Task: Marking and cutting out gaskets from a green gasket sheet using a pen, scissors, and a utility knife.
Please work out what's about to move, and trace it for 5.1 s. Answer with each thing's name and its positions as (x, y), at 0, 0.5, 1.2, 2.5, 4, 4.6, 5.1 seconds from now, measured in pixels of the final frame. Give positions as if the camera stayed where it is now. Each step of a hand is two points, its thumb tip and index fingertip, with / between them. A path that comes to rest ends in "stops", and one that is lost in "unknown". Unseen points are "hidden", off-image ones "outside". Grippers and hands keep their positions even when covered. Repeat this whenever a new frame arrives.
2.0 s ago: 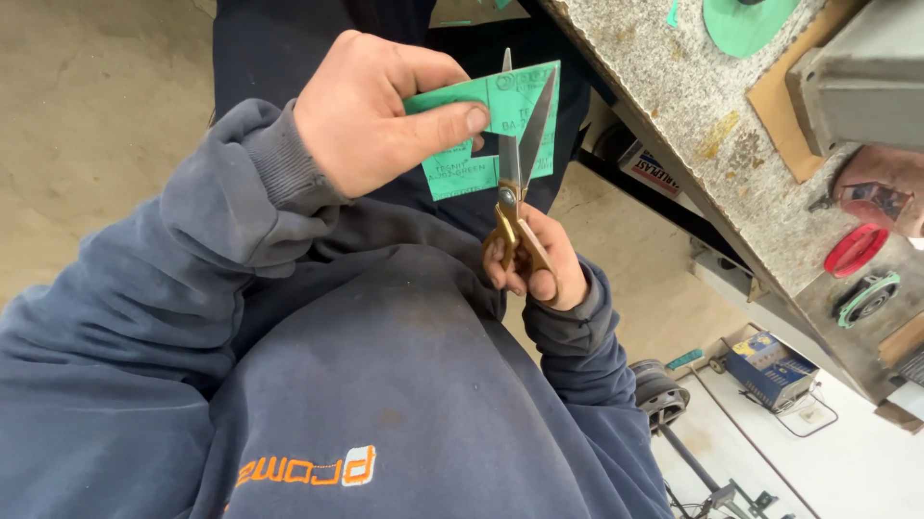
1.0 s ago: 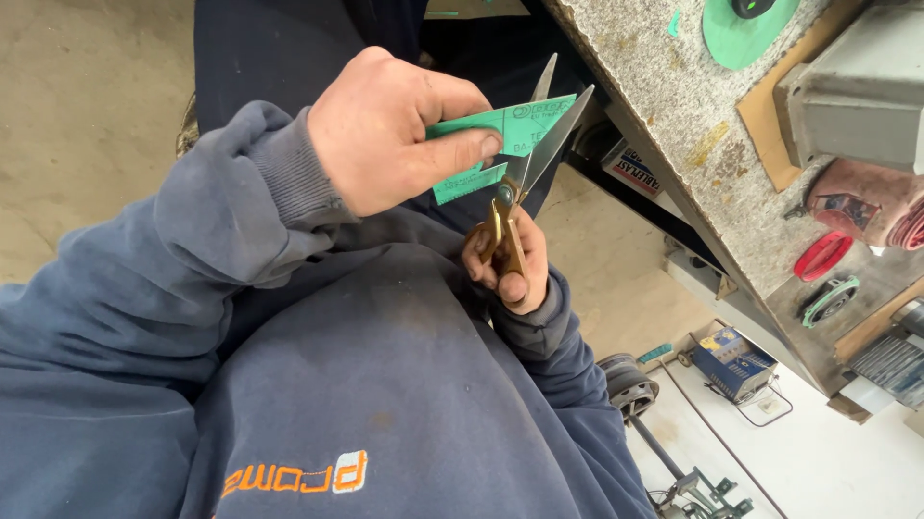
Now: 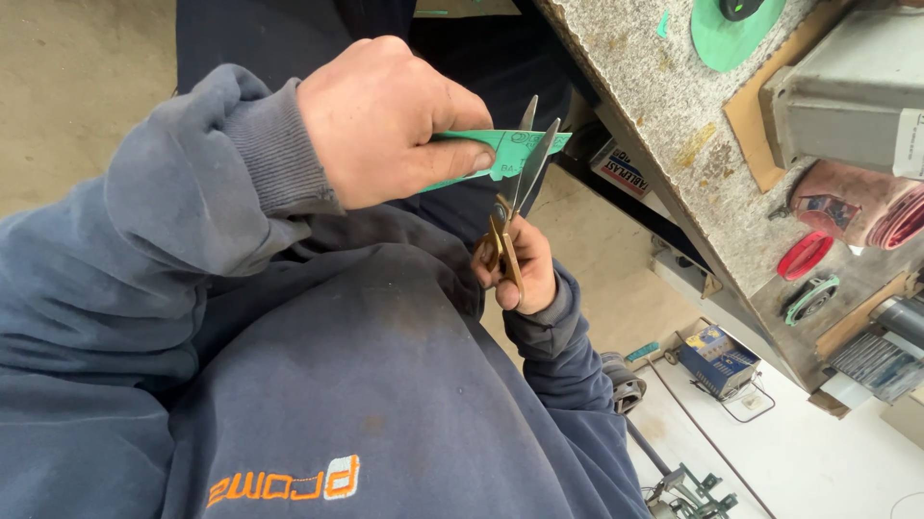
green gasket sheet piece: (501, 150) (485, 155) (504, 146) (530, 130) (472, 132) (468, 142) (462, 144)
left hand: (484, 158)/(470, 150) (469, 162)/(461, 155) (468, 168)/(469, 132) (520, 117)/(524, 113) (486, 117)/(488, 112) (482, 131)/(470, 132) (478, 138)/(462, 142)
right hand: (514, 301)/(492, 251) (511, 301)/(490, 256) (511, 304)/(490, 254) (515, 286)/(489, 232) (510, 295)/(492, 244) (503, 300)/(492, 253) (502, 298)/(494, 256)

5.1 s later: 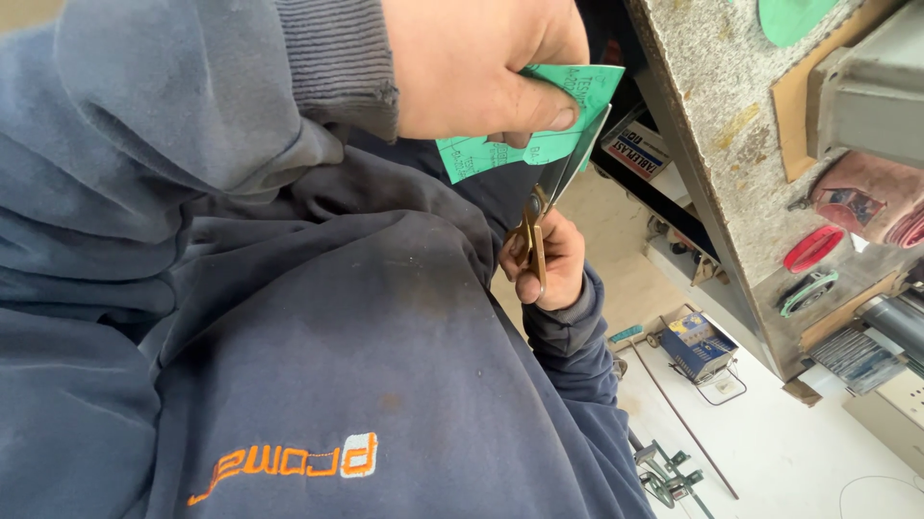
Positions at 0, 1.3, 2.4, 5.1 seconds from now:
green gasket sheet piece: (549, 124) (618, 114) (545, 103) (576, 38)
brass-handled scissors: (540, 202) (549, 199) (545, 192) (546, 180)
left hand: (572, 120)/(547, 122) (630, 101)/(627, 124) (549, 101)/(524, 109) (545, 56)/(587, 7)
right hand: (534, 294)/(524, 249) (543, 300)/(519, 236) (535, 290)/(527, 238) (532, 272)/(528, 228)

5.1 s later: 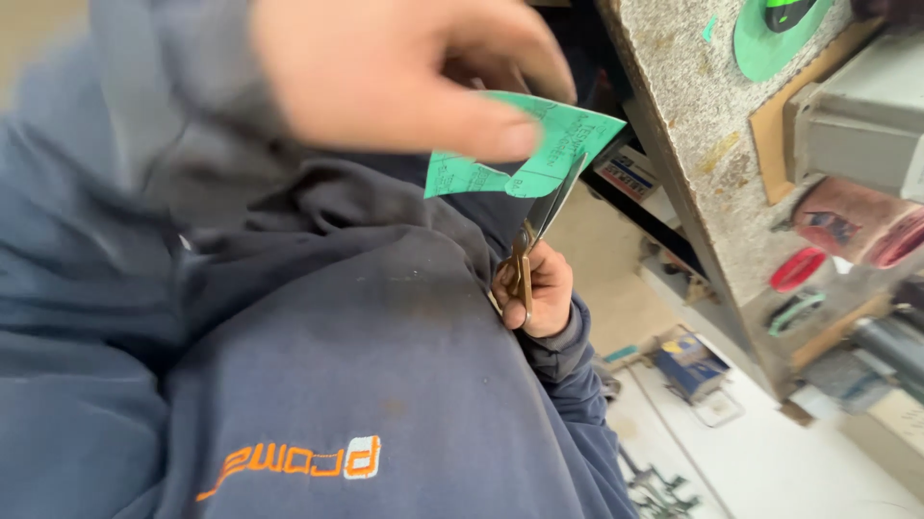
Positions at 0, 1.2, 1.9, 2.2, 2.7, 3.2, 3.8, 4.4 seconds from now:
green gasket sheet piece: (531, 147) (547, 126) (547, 127) (543, 128) (535, 130) (518, 137) (506, 142) (502, 156)
brass-handled scissors: (528, 235) (524, 215) (523, 220) (517, 224) (515, 231) (508, 236) (506, 237) (515, 233)
left hand: (506, 163)/(541, 121) (529, 150)/(548, 124) (533, 149)/(545, 126) (530, 149)/(544, 125) (515, 154)/(537, 137) (499, 164)/(522, 146) (485, 169)/(481, 170) (479, 184)/(498, 170)
right hand: (516, 318)/(514, 277) (509, 307)/(498, 253) (509, 310)/(498, 256) (508, 312)/(499, 260) (501, 317)/(492, 266) (496, 320)/(492, 273) (491, 317)/(491, 276) (502, 317)/(497, 269)

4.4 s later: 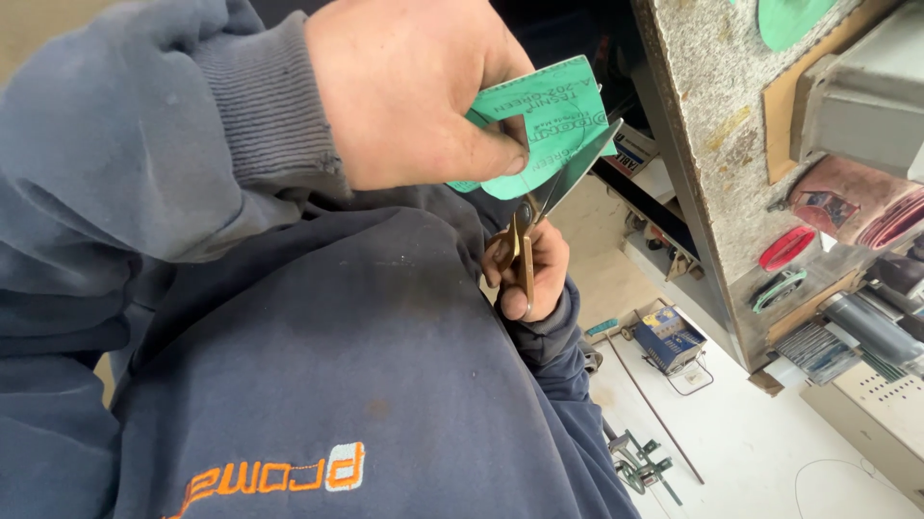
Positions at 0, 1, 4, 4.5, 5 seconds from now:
green gasket sheet piece: (537, 131) (539, 141) hidden (550, 91) (576, 102)
brass-handled scissors: (528, 213) (533, 215) (531, 216) (505, 201) (526, 189)
right hand: (516, 307)/(506, 252) (527, 309)/(511, 251) (510, 306)/(511, 259) (477, 293)/(481, 248) (502, 298)/(495, 220)

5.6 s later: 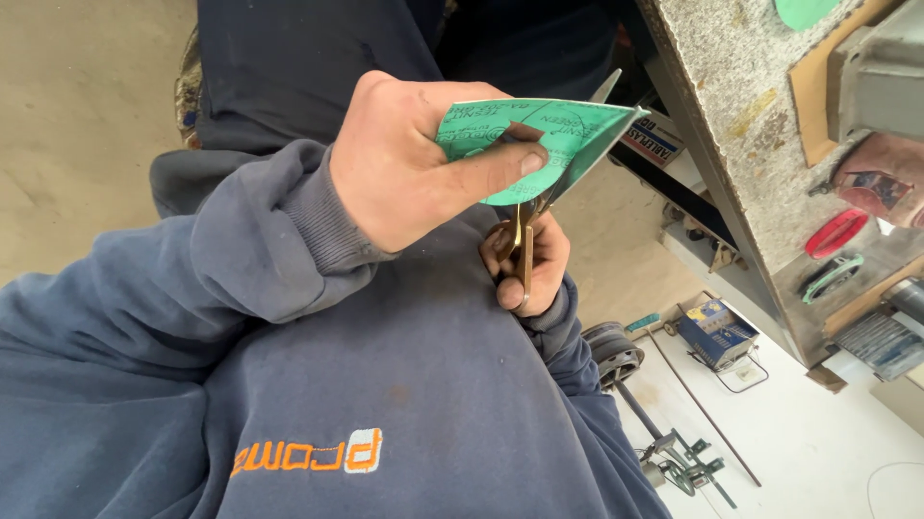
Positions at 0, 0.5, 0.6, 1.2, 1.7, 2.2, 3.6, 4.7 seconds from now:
green gasket sheet piece: (534, 144) (535, 149) (534, 149) (524, 146) (509, 146) (507, 143) (494, 170) (483, 174)
brass-handled scissors: (528, 211) (527, 213) (527, 212) (526, 214) (517, 220) stops
left hand: (530, 157)/(537, 130) (533, 130)/(540, 123) (533, 130)/(540, 123) (530, 127)/(525, 126) (518, 139)/(516, 133) (519, 141)/(511, 136) (499, 168)/(486, 160) (492, 172)/(480, 161)
right hand: (517, 301)/(505, 237) (514, 301)/(505, 240) (516, 302)/(505, 242) (510, 309)/(505, 253) (502, 312)/(499, 258) (500, 310)/(501, 263) (503, 311)/(500, 257) (509, 315)/(497, 250)

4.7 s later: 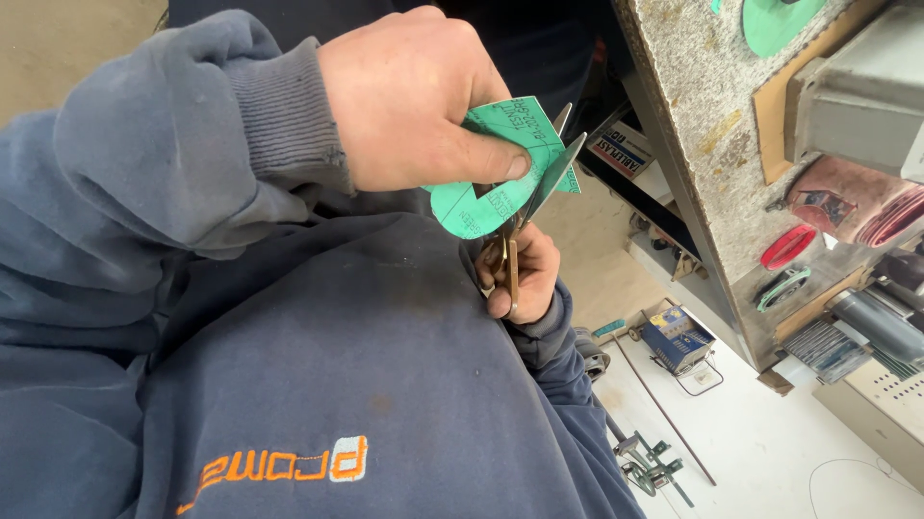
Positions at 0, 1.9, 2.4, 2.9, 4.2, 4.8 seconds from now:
green gasket sheet piece: (500, 166) hidden hidden (531, 108) (546, 108) (538, 112)
brass-handled scissors: (514, 225) (508, 221) (503, 224) (519, 209) (524, 191) (519, 202)
right hand: (504, 316)/(490, 250) (496, 305)/(504, 264) (488, 307)/(499, 265) (500, 295)/(500, 249) (502, 286)/(495, 226) (500, 291)/(494, 236)

